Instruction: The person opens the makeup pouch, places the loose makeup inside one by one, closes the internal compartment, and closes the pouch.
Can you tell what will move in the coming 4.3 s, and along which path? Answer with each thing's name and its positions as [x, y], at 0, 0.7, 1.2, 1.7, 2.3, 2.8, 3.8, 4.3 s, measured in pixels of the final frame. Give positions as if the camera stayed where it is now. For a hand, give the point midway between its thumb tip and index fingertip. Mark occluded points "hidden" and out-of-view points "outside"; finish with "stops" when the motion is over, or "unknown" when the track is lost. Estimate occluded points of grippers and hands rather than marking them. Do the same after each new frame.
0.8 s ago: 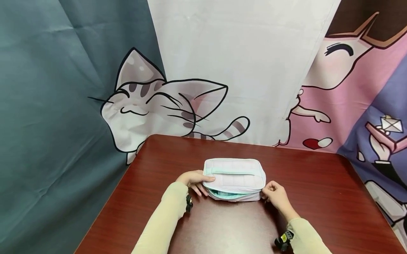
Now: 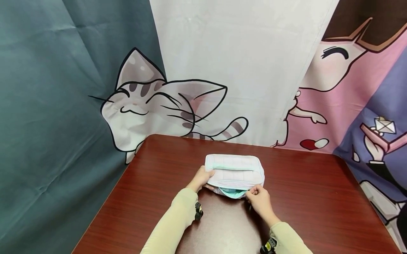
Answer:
left hand: [213, 172] [214, 175] [213, 178] [221, 195] [223, 193] [221, 191] [218, 191] [222, 190]
right hand: [249, 196] [231, 194] [221, 191] [237, 186] stops

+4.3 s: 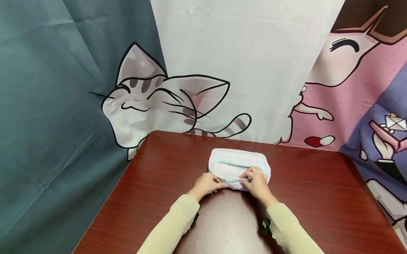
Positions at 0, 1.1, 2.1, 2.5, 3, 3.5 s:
left hand: [224, 188] [216, 185] [206, 174] [208, 175] [206, 167] unknown
right hand: [239, 181] [239, 181] [237, 181] [227, 181] [227, 180] unknown

